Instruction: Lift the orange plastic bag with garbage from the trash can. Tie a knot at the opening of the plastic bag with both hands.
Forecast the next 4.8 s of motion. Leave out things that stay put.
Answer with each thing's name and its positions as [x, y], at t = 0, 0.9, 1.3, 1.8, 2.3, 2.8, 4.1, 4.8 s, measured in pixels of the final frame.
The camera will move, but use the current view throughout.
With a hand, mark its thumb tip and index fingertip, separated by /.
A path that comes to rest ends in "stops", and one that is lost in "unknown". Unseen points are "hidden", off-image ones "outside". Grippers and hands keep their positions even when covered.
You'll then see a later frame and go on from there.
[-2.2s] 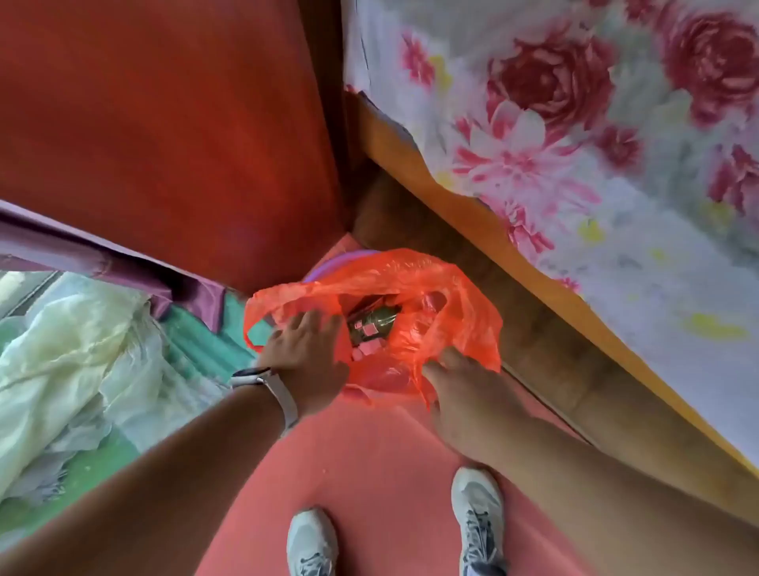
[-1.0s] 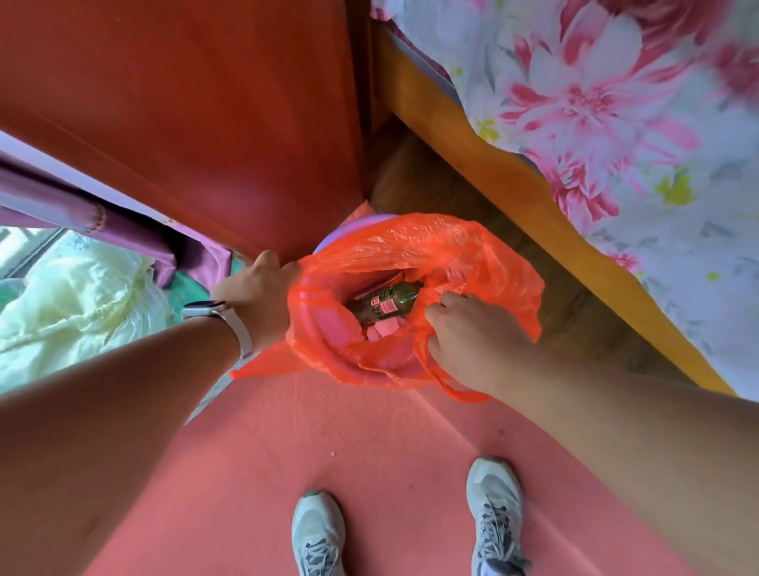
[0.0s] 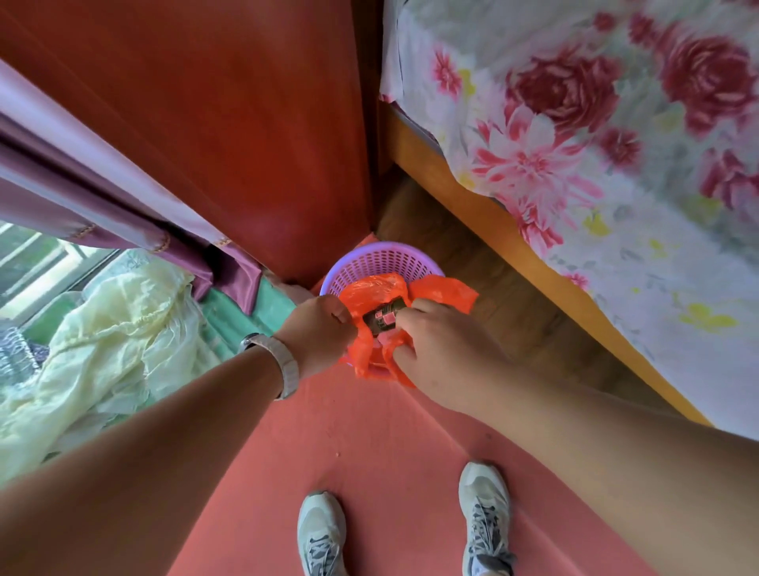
orange plastic garbage bag: [382, 323] [430, 242] hidden hidden hidden hidden hidden hidden

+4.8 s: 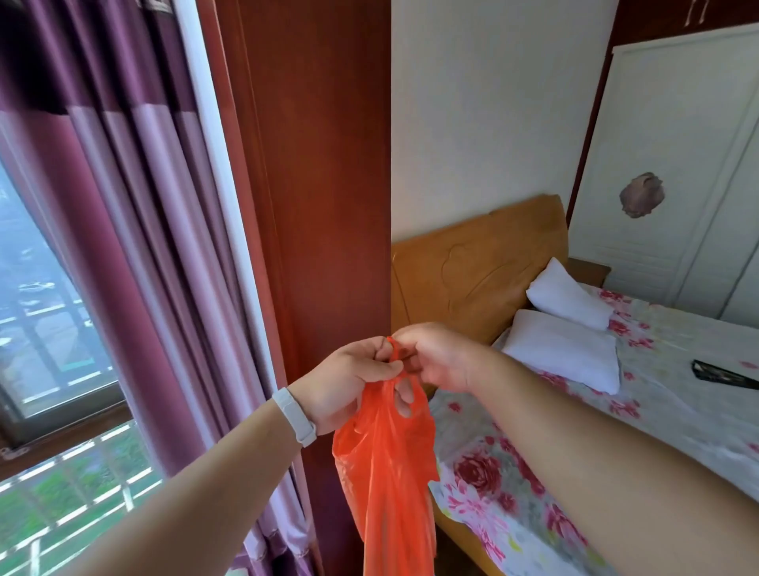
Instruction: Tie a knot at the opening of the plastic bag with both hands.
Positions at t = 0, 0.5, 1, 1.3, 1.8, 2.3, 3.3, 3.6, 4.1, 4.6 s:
orange plastic garbage bag: [389, 475] [401, 480] [379, 498] [387, 511] [363, 512] [362, 511] [370, 513] [384, 495] [394, 513] [396, 545]
left hand: [403, 372]/[383, 367] [372, 353]/[384, 339] [375, 364]/[370, 383] [373, 374]/[370, 395] [364, 366]/[363, 386] [347, 375]/[359, 398] [348, 365]/[349, 382] [338, 341]/[341, 358] [325, 395]/[330, 401] [277, 443]/[273, 452]
right hand: [389, 349]/[383, 357] [368, 374]/[373, 383] [394, 387]/[384, 400] [402, 374]/[394, 387] [365, 461]/[360, 421] [356, 410]/[348, 408] [413, 350]/[409, 356] [432, 337]/[435, 347] [478, 368]/[476, 371] [554, 436]/[556, 424]

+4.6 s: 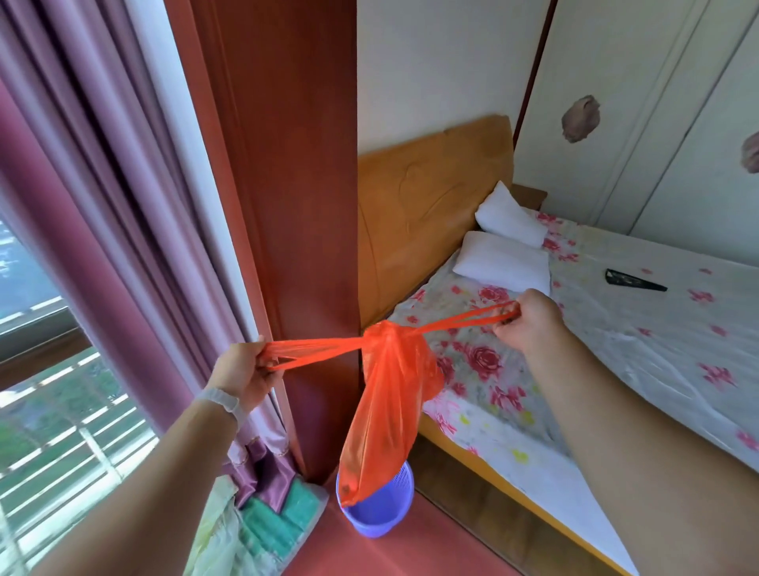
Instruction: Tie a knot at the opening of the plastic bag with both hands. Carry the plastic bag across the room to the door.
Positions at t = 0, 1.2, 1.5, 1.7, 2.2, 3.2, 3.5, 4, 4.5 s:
orange plastic garbage bag: [387, 406] [382, 447] [375, 479] [390, 493] [538, 540] hidden hidden hidden hidden
left hand: [265, 340]/[263, 346] [385, 251]/[406, 277] [404, 286]/[398, 310] [439, 307]/[431, 323] [605, 312]/[605, 327] unknown
right hand: [516, 310]/[519, 298] [385, 267]/[387, 281] [395, 294]/[401, 307] [435, 310]/[436, 316] [607, 381]/[601, 383] unknown

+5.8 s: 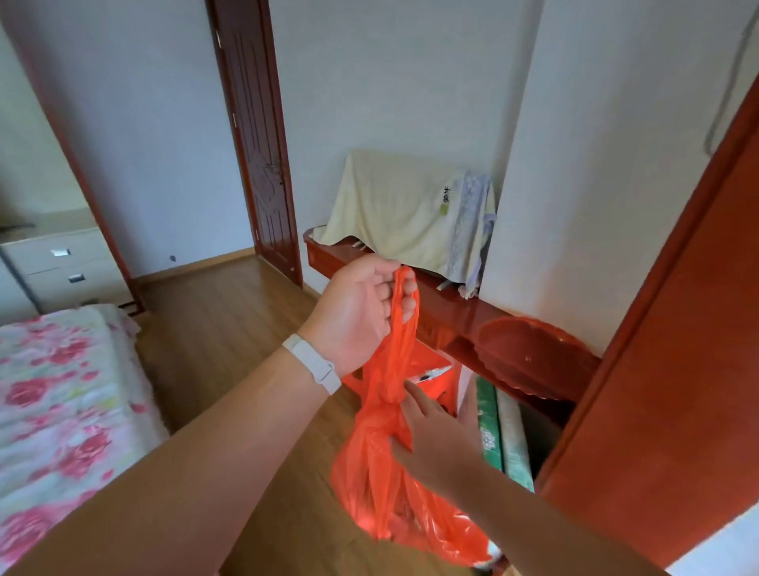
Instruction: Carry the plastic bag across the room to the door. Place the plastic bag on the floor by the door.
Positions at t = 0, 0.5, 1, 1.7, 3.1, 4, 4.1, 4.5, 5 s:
orange plastic garbage bag: [389, 481] [311, 342] [272, 272] [209, 232] [179, 183] [211, 180] [219, 180] [241, 177] [255, 183]
left hand: [398, 268]/[414, 277] [299, 206]/[310, 214] [258, 174]/[266, 179] [200, 160]/[208, 166] [178, 136]/[185, 141] [222, 143]/[227, 147] [230, 145]/[235, 150] [249, 147]/[255, 154] [265, 162]/[268, 166]
right hand: [386, 474]/[397, 418] [308, 334]/[311, 302] [268, 274]/[268, 252] [216, 237]/[220, 226] [188, 189]/[193, 185] [222, 186]/[231, 182] [229, 186]/[238, 184] [248, 187]/[255, 187] [263, 194]/[266, 197]

